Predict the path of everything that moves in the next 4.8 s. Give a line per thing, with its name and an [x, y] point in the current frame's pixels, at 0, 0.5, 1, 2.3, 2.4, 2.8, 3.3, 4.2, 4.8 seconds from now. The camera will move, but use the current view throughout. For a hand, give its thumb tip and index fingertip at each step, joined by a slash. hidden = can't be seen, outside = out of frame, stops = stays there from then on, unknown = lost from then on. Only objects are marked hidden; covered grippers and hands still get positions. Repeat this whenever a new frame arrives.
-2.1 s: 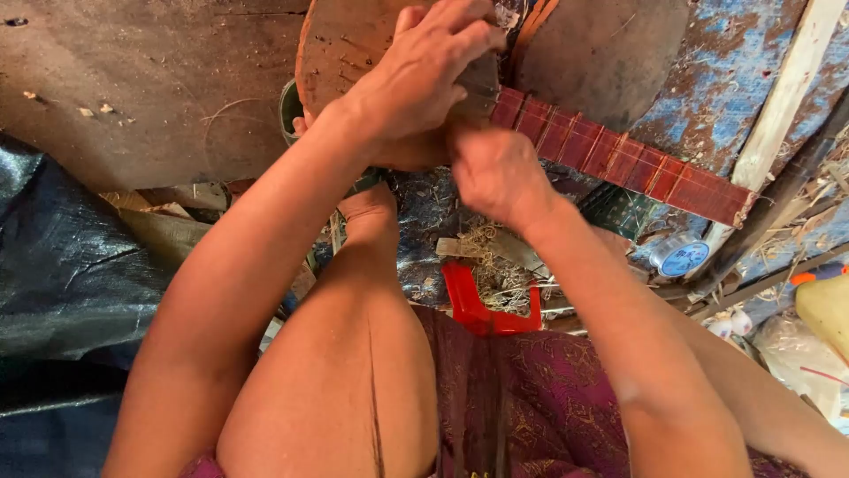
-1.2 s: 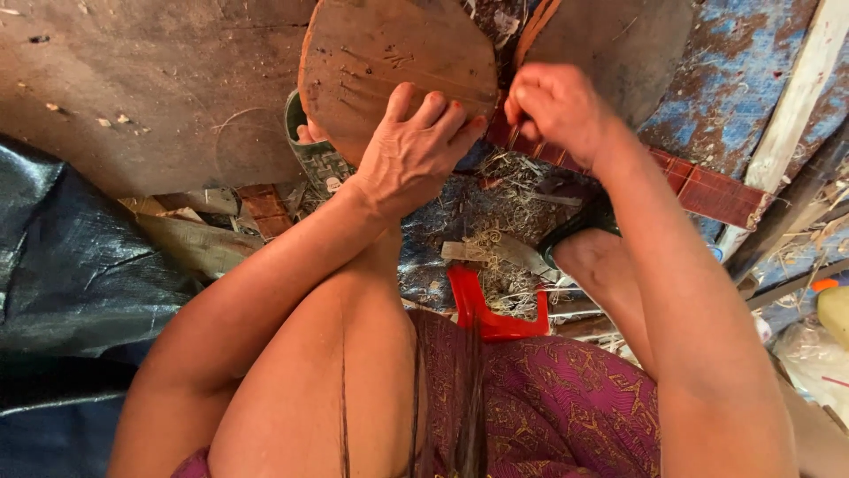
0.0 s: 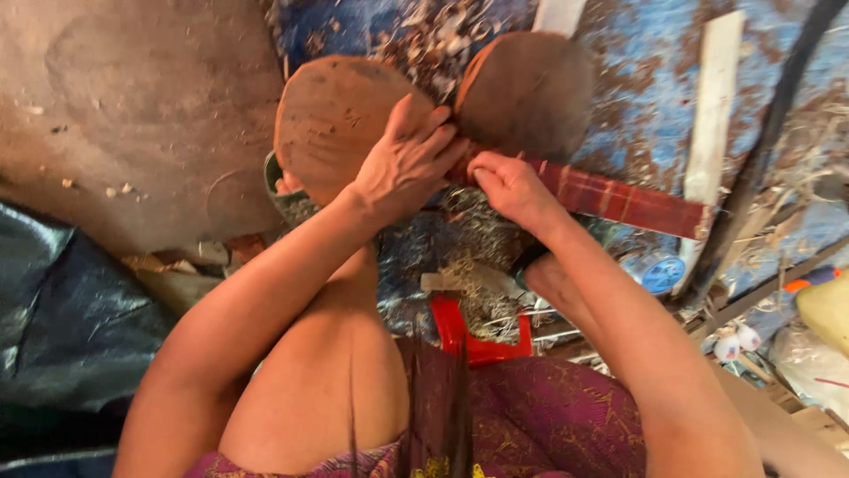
handmade wooden lute with red neck: [462, 159] [445, 153] [499, 148] [539, 154] [540, 154] [562, 152] [537, 151] [559, 153] [536, 148]
left hand: [445, 182]/[466, 140] [428, 172]/[441, 136] [422, 195]/[447, 147] [619, 202]/[656, 169] [620, 201]/[658, 168] [640, 214]/[660, 152] [681, 219]/[707, 208] [693, 211]/[712, 208] [681, 213]/[726, 181]
right hand: [476, 171]/[467, 171] [591, 191]/[577, 192] [672, 191]/[658, 186] [733, 200]/[724, 194] [734, 198]/[724, 193] [721, 204]/[711, 200] [709, 224]/[700, 217] [733, 230]/[725, 237] [672, 229]/[673, 226]

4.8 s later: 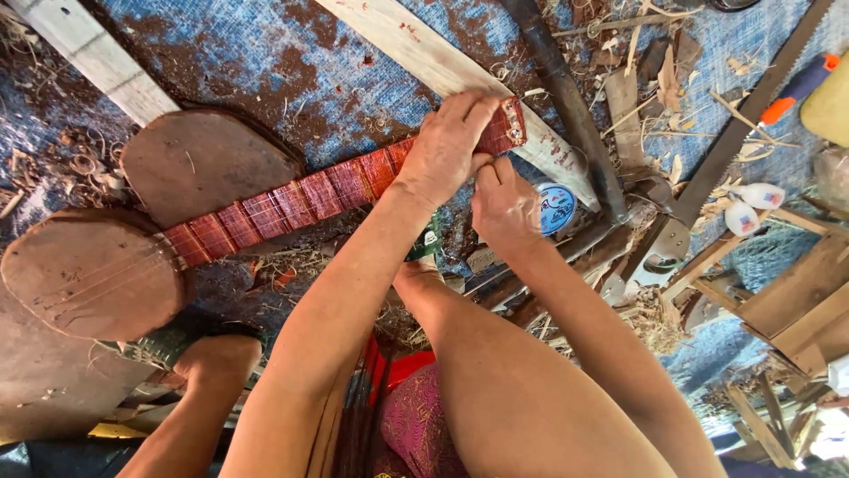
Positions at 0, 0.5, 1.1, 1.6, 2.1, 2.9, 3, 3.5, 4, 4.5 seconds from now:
left hand: [487, 157]/[499, 100] [449, 170]/[490, 127] [466, 169]/[488, 117] [463, 164]/[489, 119] [468, 171]/[486, 117] [495, 158]/[485, 117] [445, 153]/[512, 136] [452, 156]/[482, 128] [451, 154]/[516, 139] [452, 163]/[504, 146]
right hand: [482, 183]/[483, 178] [512, 125]/[504, 147] [517, 186]/[497, 188] [544, 160]/[534, 173] [512, 195]/[506, 202] [541, 126]/[531, 137] [544, 131]/[532, 144] [491, 190]/[488, 191] [559, 116]/[539, 127] [513, 222]/[507, 213]

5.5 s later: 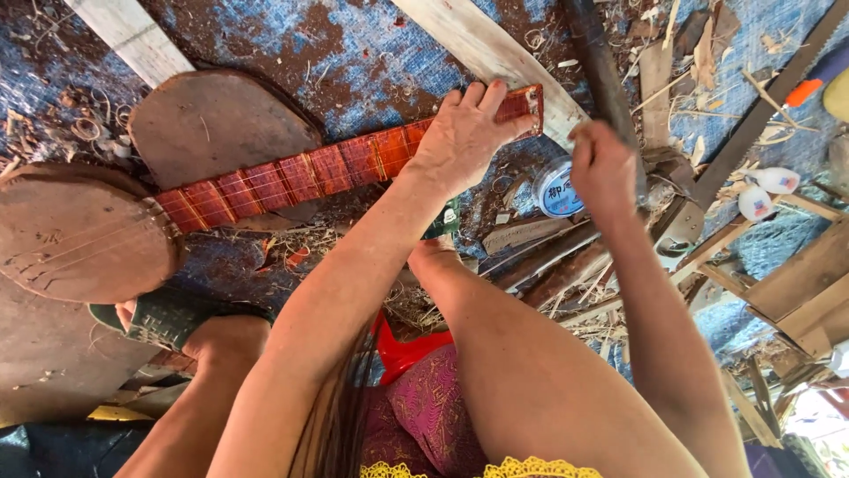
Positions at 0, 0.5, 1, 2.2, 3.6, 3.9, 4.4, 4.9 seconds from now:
handmade wooden lute with red neck: [223, 199] [197, 211] [191, 213] [160, 179] [179, 178] stops
long dark hooked machete: [600, 73] [600, 73] [600, 73] [600, 73] [600, 73] outside [820, 339] [502, 247]
left hand: [466, 139]/[535, 115] [466, 152]/[522, 135] [465, 151]/[465, 156] [471, 150]/[477, 156] [434, 178]/[436, 183] [430, 181]/[431, 192] [433, 193]/[436, 196] [434, 204]/[437, 197]
right hand: [592, 141]/[571, 145] [497, 192]/[497, 182] [480, 191]/[478, 180] [469, 196]/[466, 196] [592, 72]/[613, 22] [548, 17]/outside [768, 358]/[697, 285] [507, 230]/[462, 207]

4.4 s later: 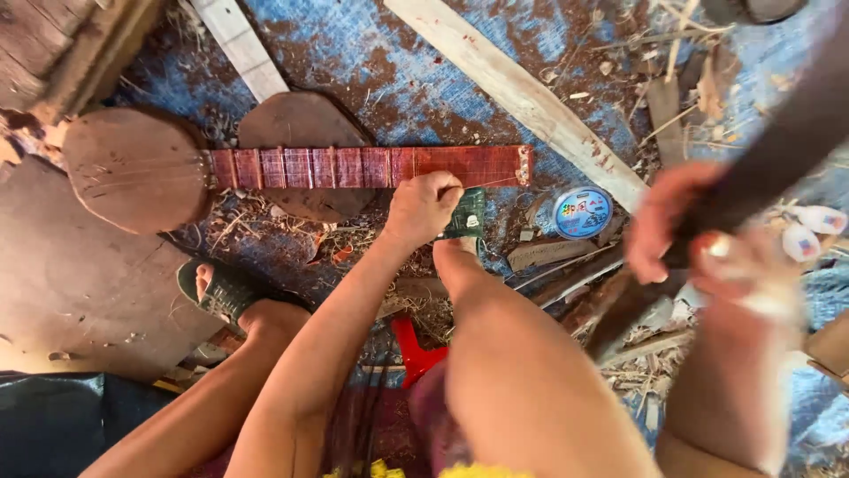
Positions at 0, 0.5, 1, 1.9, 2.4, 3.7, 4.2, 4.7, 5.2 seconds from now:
handmade wooden lute with red neck: [255, 169] [255, 169] [255, 169] [255, 169] [255, 169] [255, 169] [255, 169] [277, 160] [290, 168]
long dark hooked machete: [723, 212] [519, 233] [485, 223] [475, 229] [491, 237] [542, 284] [642, 335] [611, 268] [611, 268]
left hand: [457, 188]/[461, 194] [457, 196]/[460, 192] [446, 192]/[449, 189] [495, 186]/[487, 190] [497, 199]/[496, 197] [522, 174]/[523, 173] [501, 173]/[510, 181] [549, 152]/[540, 166] [504, 178]/[531, 143]
right hand: [701, 252]/[655, 216] [518, 218]/[481, 199] [482, 219]/[473, 180] [463, 215]/[463, 225] [470, 218]/[464, 222] [516, 289]/[532, 243] [617, 320]/[642, 297] [568, 191]/[576, 175] [637, 192]/[668, 179]

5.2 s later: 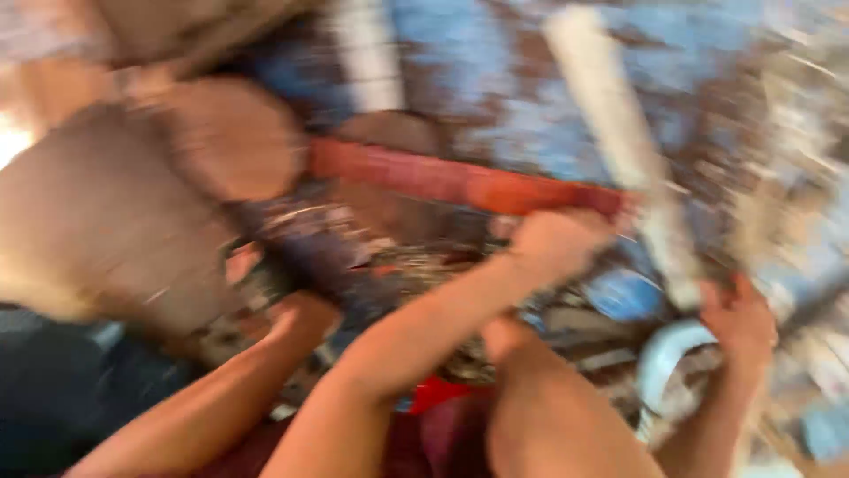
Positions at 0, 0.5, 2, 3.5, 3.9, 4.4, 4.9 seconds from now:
handmade wooden lute with red neck: [365, 165] [357, 159] [318, 155] hidden [462, 201] [550, 178] [557, 214]
small wooden plank stool: [186, 29] [186, 29] [186, 29] outside outside outside [204, 76]
left hand: [587, 243]/[627, 218] [636, 227]/[635, 212] [197, 160]/[160, 134] outside [149, 49]/[134, 16] outside [138, 92]/[135, 102]
right hand: [702, 286]/[734, 279] [656, 228]/[650, 203] [322, 170]/[319, 167] unknown

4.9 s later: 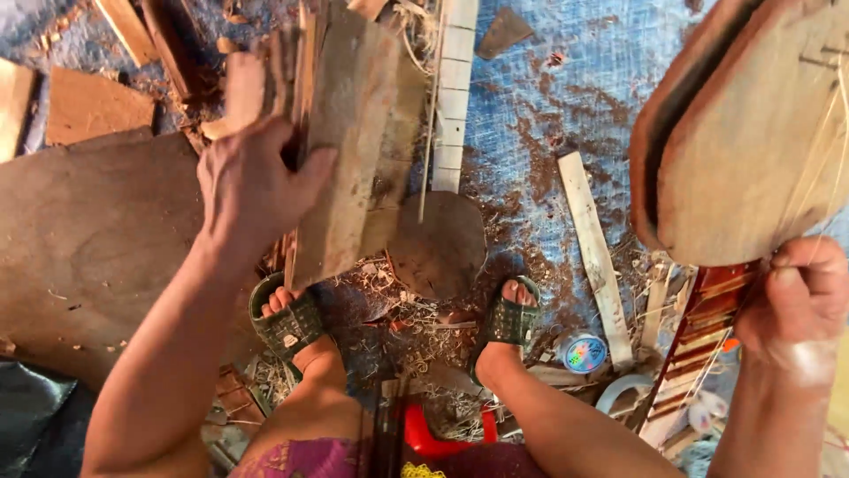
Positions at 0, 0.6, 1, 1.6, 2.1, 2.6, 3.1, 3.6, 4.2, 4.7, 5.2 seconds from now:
handmade wooden lute with red neck: [732, 259] [765, 295] [615, 300] [522, 269] [543, 283] [559, 272] [559, 266] [561, 267] [556, 263] stops
small wooden plank stool: [348, 139] [437, 221] [435, 246] [454, 253] stops
left hand: [321, 144]/[300, 149] [387, 248]/[369, 244] [404, 233]/[389, 237] [303, 309]/[317, 305] outside [508, 316]/[558, 238] [500, 308]/[529, 219] [502, 306]/[531, 218] stops
right hand: [780, 268]/[790, 265] [828, 314]/[829, 298] [639, 288]/[636, 282] [510, 266]/[509, 257] [537, 276]/[527, 278] [532, 265]/[528, 258] [536, 267]/[534, 263] [532, 287]/[533, 281] [530, 275]/[527, 285] [524, 283]/[524, 285] [556, 258]/[552, 264]

